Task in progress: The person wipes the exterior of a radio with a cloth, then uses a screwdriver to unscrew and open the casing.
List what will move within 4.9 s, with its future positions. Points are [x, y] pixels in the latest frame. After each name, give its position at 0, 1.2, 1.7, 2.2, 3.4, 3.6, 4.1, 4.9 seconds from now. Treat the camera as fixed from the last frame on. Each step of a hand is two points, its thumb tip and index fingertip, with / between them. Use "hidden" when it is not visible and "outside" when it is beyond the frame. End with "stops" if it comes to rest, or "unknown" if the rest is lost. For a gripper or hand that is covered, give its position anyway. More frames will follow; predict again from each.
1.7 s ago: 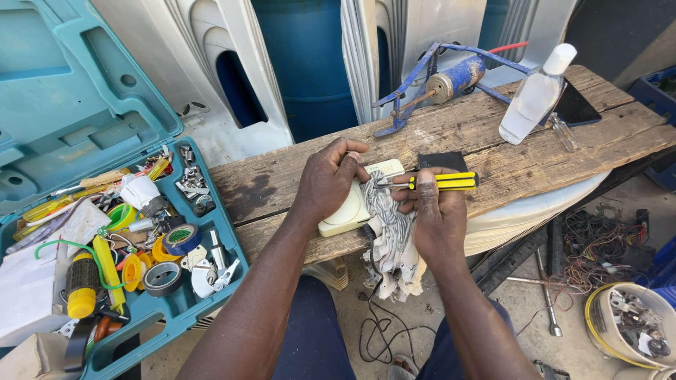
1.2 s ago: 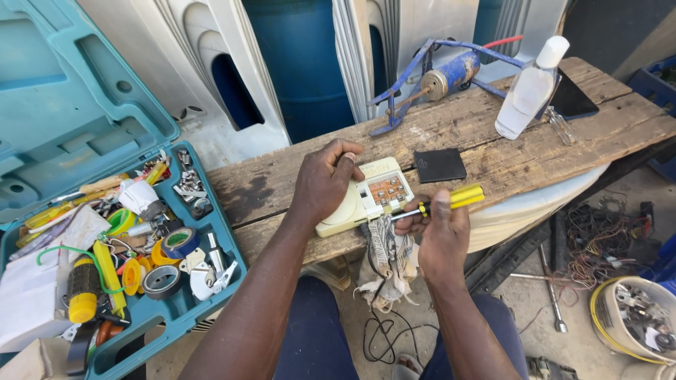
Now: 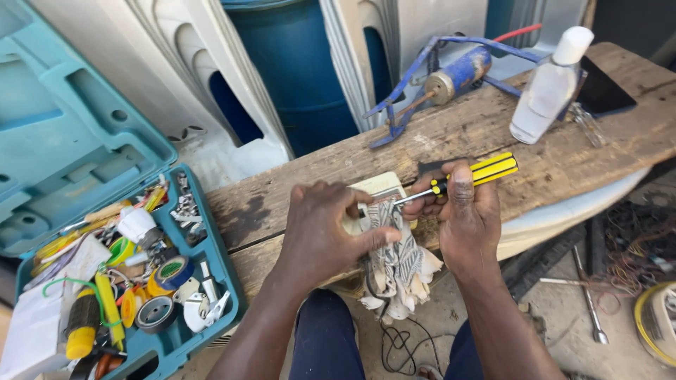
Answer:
cream Nippon radio: [364, 196] [361, 215] [351, 226] [358, 228] [364, 230] [374, 232] [374, 226] [368, 228]
dirty white printed cloth: [397, 259] [383, 275] [384, 284] [375, 278] [459, 272] [453, 258] [467, 229] [441, 248]
yellow and black flathead screwdriver: [465, 178] [431, 241] [437, 231] [435, 335] [578, 289] [523, 270] [514, 263] [515, 255]
left hand: [396, 236]/[371, 205] [352, 233]/[349, 229] [357, 257]/[352, 247] [353, 248]/[345, 250] [338, 249]/[304, 204] [340, 255]/[288, 196] [340, 258]/[292, 200] [348, 250]/[322, 216]
right hand: [465, 174]/[446, 170] [403, 241]/[401, 232] [412, 208]/[402, 234] [387, 315]/[385, 278] [516, 227]/[532, 224] [497, 215]/[503, 216] [493, 209]/[498, 211] [455, 216]/[470, 211]

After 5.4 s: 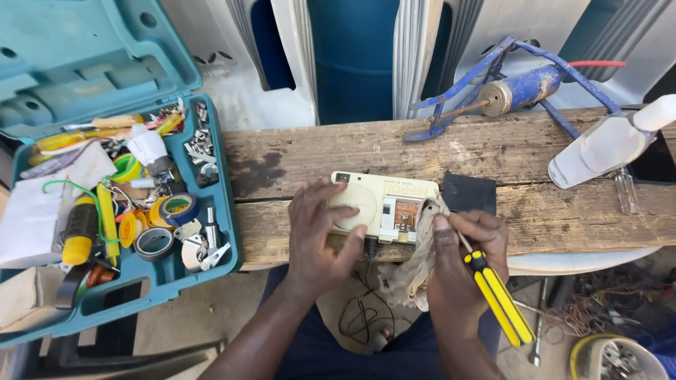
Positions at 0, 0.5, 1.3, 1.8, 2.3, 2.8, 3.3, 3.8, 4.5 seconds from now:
dirty white printed cloth: [418, 259] [384, 294] [403, 261] [401, 266] [402, 261] [416, 264] [420, 255] [436, 269] [427, 263]
yellow and black flathead screwdriver: [489, 283] [447, 336] [446, 320] [425, 331] [425, 327] [434, 336] [423, 332] [451, 354] [482, 259]
left hand: [361, 237]/[356, 224] [378, 285]/[383, 263] [396, 274]/[405, 250] [402, 277]/[408, 254] [399, 274]/[406, 258] [411, 281]/[416, 261] [415, 278]/[419, 251] [412, 299]/[441, 274] [368, 181]/[371, 152]
right hand: [441, 227]/[448, 228] [403, 284]/[402, 272] [420, 281]/[424, 272] [408, 285]/[412, 277] [408, 281]/[411, 274] [421, 287]/[421, 278] [411, 285]/[423, 279] [432, 302]/[436, 280] [455, 220]/[458, 208]

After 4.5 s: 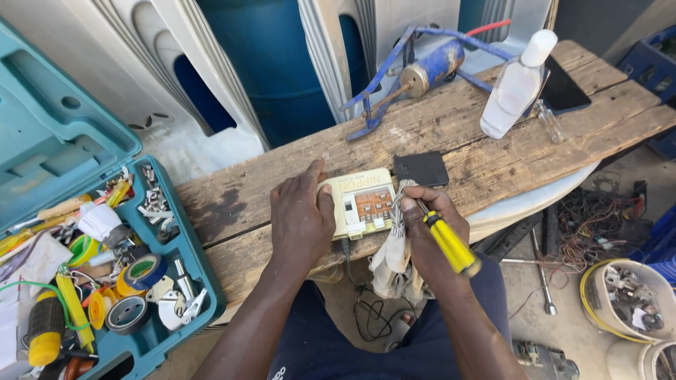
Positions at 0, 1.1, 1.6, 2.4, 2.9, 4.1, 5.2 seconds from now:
dirty white printed cloth: [396, 253] [385, 270] [383, 254] [384, 261] [390, 267] [375, 275] [369, 296]
yellow and black flathead screwdriver: [444, 235] [457, 304] [429, 304] [430, 311] [440, 332] [411, 331] [455, 350]
left hand: [322, 191]/[319, 165] [380, 277]/[374, 240] [378, 272]/[371, 225] [372, 271]/[373, 229] [384, 287]/[383, 264] [372, 275]/[374, 256] [351, 282]/[351, 276]
right hand: [410, 206]/[410, 195] [410, 261]/[415, 252] [392, 257]/[392, 252] [395, 267]/[396, 260] [396, 278]/[398, 273] [382, 286]/[384, 274] [402, 297]/[397, 285]

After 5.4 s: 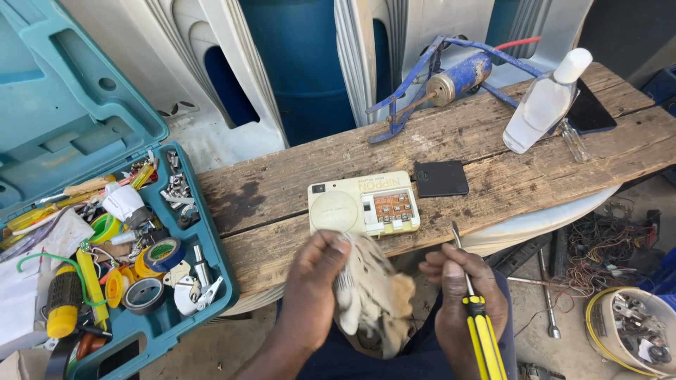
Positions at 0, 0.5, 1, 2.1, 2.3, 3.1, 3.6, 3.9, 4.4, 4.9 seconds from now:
cream Nippon radio: [363, 205] [363, 205] [363, 205] [369, 200] [361, 198] [331, 200] [303, 218] [346, 261] [352, 193] [344, 204]
dirty white printed cloth: [370, 290] [404, 266] [400, 284] [414, 261] [414, 234] [361, 266] [412, 282] [371, 187] [425, 285] [431, 273]
yellow and black flathead screwdriver: [478, 320] [474, 314] [491, 320] [433, 238] [448, 203] [421, 284] [473, 300] [394, 256] [523, 286] [510, 306]
left hand: [345, 242]/[348, 249] [412, 238]/[413, 197] [404, 242]/[409, 214] [392, 201]/[360, 178] [372, 210]/[343, 174] [326, 205]/[318, 173] [277, 210]/[338, 187] [361, 220]/[388, 208] [360, 168]/[335, 152] [377, 232]/[383, 216]
right hand: [451, 264]/[443, 248] [449, 262]/[439, 248] [464, 264]/[453, 249] [449, 204]/[439, 195] [420, 175]/[412, 162] [382, 240]/[374, 232] [433, 253]/[443, 240] [378, 203]/[385, 215] [478, 231]/[479, 222] [460, 249]/[466, 237]

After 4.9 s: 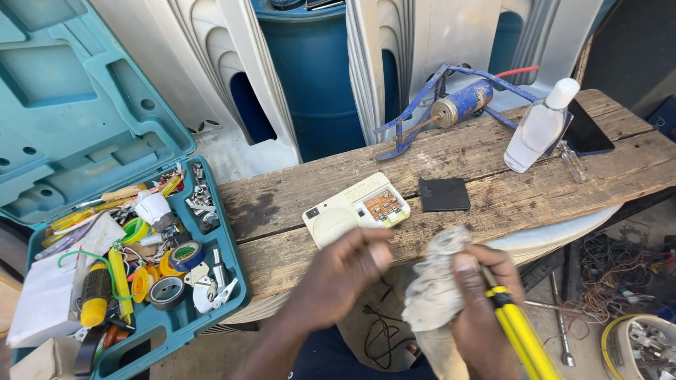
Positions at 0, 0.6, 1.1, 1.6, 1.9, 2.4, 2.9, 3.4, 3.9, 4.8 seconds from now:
dirty white printed cloth: [435, 287] [312, 316] [307, 332] [294, 333] [294, 339] [286, 345] [292, 345] [297, 340] [293, 339] [289, 324]
yellow and black flathead screwdriver: [512, 322] [579, 199] [537, 138] [401, 228] [369, 223] [371, 212] [365, 207] [365, 209] [372, 209] [375, 219]
clear bottle with white cap: [539, 129] [539, 129] [527, 131] [378, 232] [363, 240] [369, 237] [362, 235] [359, 237] [361, 239] [354, 248]
left hand: [382, 244]/[390, 230] [306, 277]/[308, 294] [310, 287]/[292, 317] [288, 291]/[286, 298] [284, 289]/[293, 292] [270, 285]/[281, 303] [285, 289]/[293, 293] [286, 293]/[287, 274] [273, 278]/[294, 277] [263, 284]/[275, 265]
right hand: [463, 264]/[470, 253] [550, 184]/[557, 183] [509, 144]/[535, 154] [393, 247]/[391, 216] [372, 241]/[383, 206] [376, 230]/[393, 196] [372, 226]/[386, 199] [376, 231]/[388, 195] [381, 230]/[391, 193] [383, 240]/[399, 200]

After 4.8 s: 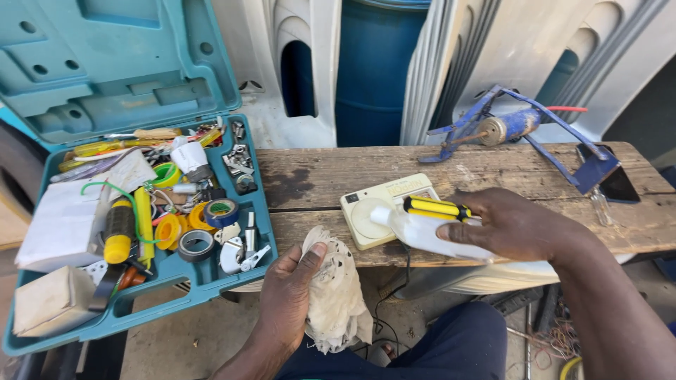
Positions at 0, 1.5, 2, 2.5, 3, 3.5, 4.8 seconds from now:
cream Nippon radio: [386, 210] [386, 210] [386, 210] [386, 210] [386, 210] [386, 210] [377, 239]
dirty white printed cloth: [334, 292] [340, 302] [342, 310] [360, 307] [412, 334] [420, 315] [418, 305]
yellow and black flathead screwdriver: [440, 209] [556, 155] [539, 200] [528, 211] stops
clear bottle with white cap: [430, 230] [579, 140] [568, 157] stops
left hand: [321, 248]/[321, 233] [331, 266]/[330, 255] [336, 266]/[337, 253] [349, 285]/[352, 266] [362, 289]/[354, 292] [380, 302]/[378, 289] [377, 274]/[323, 195]
right hand: [444, 230]/[453, 197] [533, 165]/[569, 154] [522, 204]/[557, 189] [470, 241]/[468, 230] [465, 336]/[443, 332] [457, 276]/[442, 260] [368, 239]/[367, 238]

